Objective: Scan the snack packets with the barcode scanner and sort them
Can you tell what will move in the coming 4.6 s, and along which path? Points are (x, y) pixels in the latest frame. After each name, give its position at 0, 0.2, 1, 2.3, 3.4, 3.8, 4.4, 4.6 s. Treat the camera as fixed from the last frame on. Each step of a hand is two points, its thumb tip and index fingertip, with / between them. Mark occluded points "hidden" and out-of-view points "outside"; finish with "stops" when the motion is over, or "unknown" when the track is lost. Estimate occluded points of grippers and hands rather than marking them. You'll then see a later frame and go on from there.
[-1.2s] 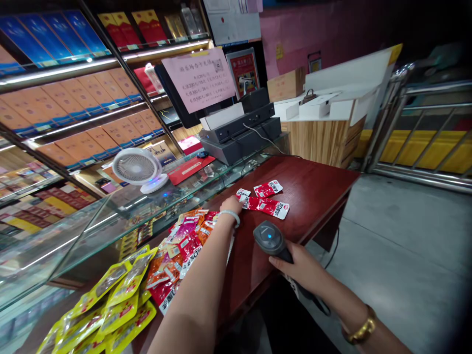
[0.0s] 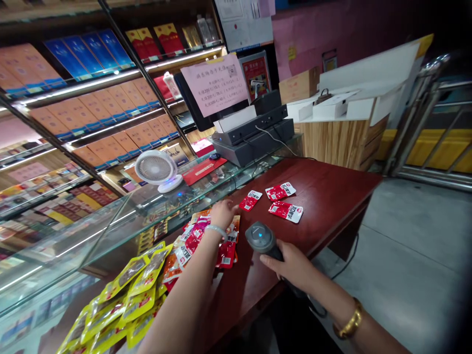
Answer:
gray handheld barcode scanner: (265, 243) (272, 240) (256, 257) (282, 267) (297, 240) (296, 250) (279, 268) (267, 273)
red and white snack packet: (251, 201) (252, 199) (212, 217) hidden hidden hidden hidden hidden
red and white snack packet: (286, 211) (286, 211) (286, 211) (255, 224) hidden hidden hidden hidden
red and white snack packet: (284, 190) (284, 190) (284, 190) (284, 190) (285, 189) (280, 213) (253, 223) (232, 230)
red and white snack packet: (274, 194) (274, 194) (274, 194) (274, 194) (275, 217) (276, 227) stops
left hand: (236, 206)/(231, 204) (251, 204)/(243, 202) (213, 226)/(205, 223) (252, 220)/(251, 217) (288, 195)/(280, 184) (282, 219)/(273, 211) (252, 214)/(248, 220) (226, 222)/(225, 228)
right hand: (261, 257)/(262, 251) (268, 253)/(268, 247) (253, 275)/(254, 265) (279, 286)/(277, 278) (294, 254)/(291, 246) (294, 266)/(291, 255) (277, 289)/(275, 276) (266, 295)/(264, 280)

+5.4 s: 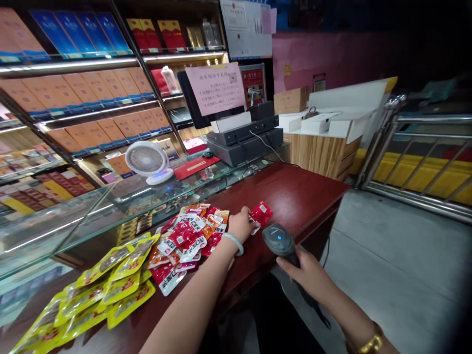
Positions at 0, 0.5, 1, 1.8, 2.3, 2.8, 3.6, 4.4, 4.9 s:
gray handheld barcode scanner: (282, 245) (262, 247) (242, 256) (246, 268) (253, 262) (256, 265) (263, 259) (261, 256) (257, 255)
red and white snack packet: (259, 216) (237, 233) hidden hidden hidden hidden hidden hidden hidden
red and white snack packet: hidden hidden (210, 249) (210, 249) (210, 249) (210, 249) (223, 225) (239, 212) (239, 212)
left hand: (259, 224)/(250, 215) (241, 240)/(233, 231) (174, 240)/(160, 231) (212, 258)/(205, 271) (214, 254)/(207, 267) (218, 255)/(206, 254) (230, 234)/(227, 229) (239, 211)/(234, 203) (220, 225)/(213, 221)
right hand: (278, 257)/(276, 252) (256, 261)/(257, 258) (238, 273)/(240, 265) (242, 286)/(241, 272) (251, 280)/(251, 270) (253, 282)/(253, 271) (261, 277)/(260, 265) (255, 269)/(256, 259) (252, 269)/(254, 262)

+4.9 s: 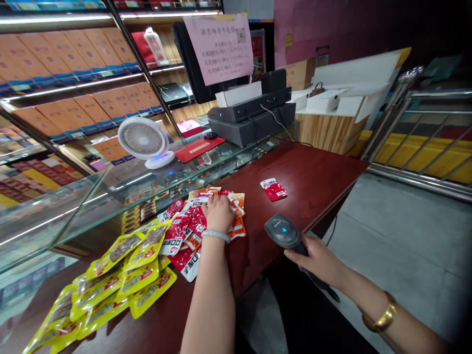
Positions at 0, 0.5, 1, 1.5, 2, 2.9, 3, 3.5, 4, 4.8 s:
orange snack packet: (236, 204) (241, 201) (266, 190) stops
orange snack packet: (237, 227) (237, 227) (237, 227) (241, 232) (251, 202) (276, 188) stops
red and white snack packet: hidden hidden hidden hidden hidden (233, 203) (233, 203) (235, 201) (240, 202) (284, 194)
left hand: (237, 208)/(228, 204) (231, 193)/(227, 193) (237, 199)/(235, 190) (249, 212)/(246, 210) (237, 190)/(236, 198) (242, 207)/(231, 202) (242, 207)/(229, 200) (222, 190)/(223, 191) (225, 189)/(225, 190) (243, 205)/(233, 203)
right hand: (284, 250)/(281, 242) (276, 250)/(274, 243) (275, 250)/(273, 243) (279, 250)/(276, 241) (276, 250)/(272, 238) (276, 251)/(272, 239) (278, 250)/(274, 239) (279, 249)/(275, 238) (276, 244)/(273, 236) (278, 246)/(273, 234)

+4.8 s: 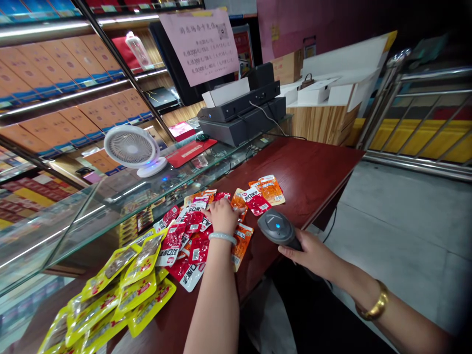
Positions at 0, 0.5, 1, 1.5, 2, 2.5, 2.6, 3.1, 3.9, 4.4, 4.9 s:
gray handheld barcode scanner: (280, 231) (277, 214) (286, 223) (294, 221) (287, 245) (266, 277) (257, 282) (225, 296) (266, 274) (281, 251) hidden
orange snack packet: (239, 203) (243, 197) (264, 189) stops
orange snack packet: (241, 244) (241, 244) (241, 244) (241, 244) (241, 244) (241, 244) (241, 244) (241, 244) (241, 244) (241, 244) (229, 227)
red and white snack packet: hidden hidden hidden hidden hidden (216, 264) (210, 272) (196, 302) (217, 246) (254, 202) (254, 202)
right hand: (278, 247)/(272, 234) (273, 232)/(269, 224) (283, 238)/(278, 225) (292, 236)/(288, 229) (288, 263)/(284, 256) (265, 303)/(261, 285) (257, 312)/(254, 292) (221, 330)/(226, 308) (267, 305)/(272, 299) (282, 271)/(284, 270) unknown

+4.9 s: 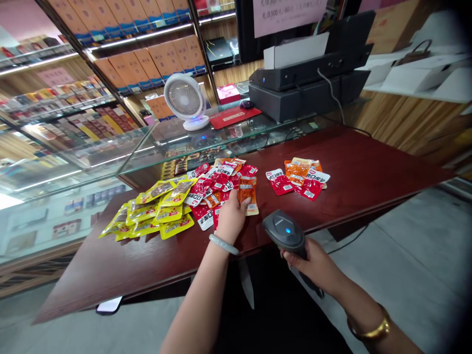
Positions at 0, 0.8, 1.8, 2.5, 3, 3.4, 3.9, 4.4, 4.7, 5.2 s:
gray handheld barcode scanner: hidden hidden (289, 228) (282, 232) (275, 233) (269, 234) (288, 231) (289, 226) stops
orange snack packet: (248, 195) (272, 180) (272, 180) (272, 180) (272, 180) (272, 180) hidden hidden hidden hidden
red and white snack packet: hidden (227, 224) (269, 189) (280, 192) stops
red and white snack packet: hidden hidden hidden (229, 224) (219, 222) (235, 215) (290, 182) (290, 182) (290, 182) hidden
red and white snack packet: hidden hidden hidden (246, 207) (246, 207) (246, 207) (246, 207) (252, 201) (253, 186) (290, 183)
left hand: (247, 201)/(241, 195) (233, 215)/(216, 213) (268, 198)/(259, 189) (236, 232)/(230, 218) (228, 233)/(211, 226) (234, 227)/(219, 217) (260, 199)/(253, 186) (247, 211)/(236, 201) (259, 195)/(246, 183) (247, 198)/(237, 189)

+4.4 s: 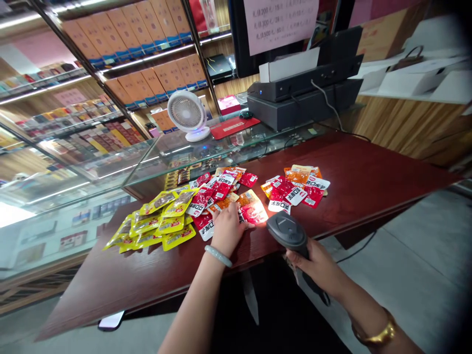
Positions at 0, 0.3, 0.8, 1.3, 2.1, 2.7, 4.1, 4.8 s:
gray handheld barcode scanner: (289, 235) (288, 233) (290, 235) (283, 228) (286, 229) (288, 225) (285, 228) (289, 234)
red and white snack packet: (251, 209) (252, 195) (288, 192) (288, 192) hidden hidden hidden hidden
orange snack packet: (241, 197) (241, 197) (241, 197) (251, 204) (281, 189) stops
red and white snack packet: hidden hidden (247, 180) (247, 180) (247, 180) (240, 188) (250, 201) (314, 179)
left hand: (248, 220)/(236, 210) (259, 203)/(246, 192) (247, 206)/(237, 197) (246, 203)/(247, 198) (269, 180)/(262, 171) (256, 209)/(249, 193) (247, 196)/(245, 194) (227, 225)/(234, 212)
right hand: (284, 250)/(286, 252) (283, 249)/(282, 244) (285, 250)/(282, 241) (277, 244)/(276, 233) (280, 242)/(280, 237) (282, 240)/(280, 230) (280, 243)/(280, 241) (284, 249)/(283, 242)

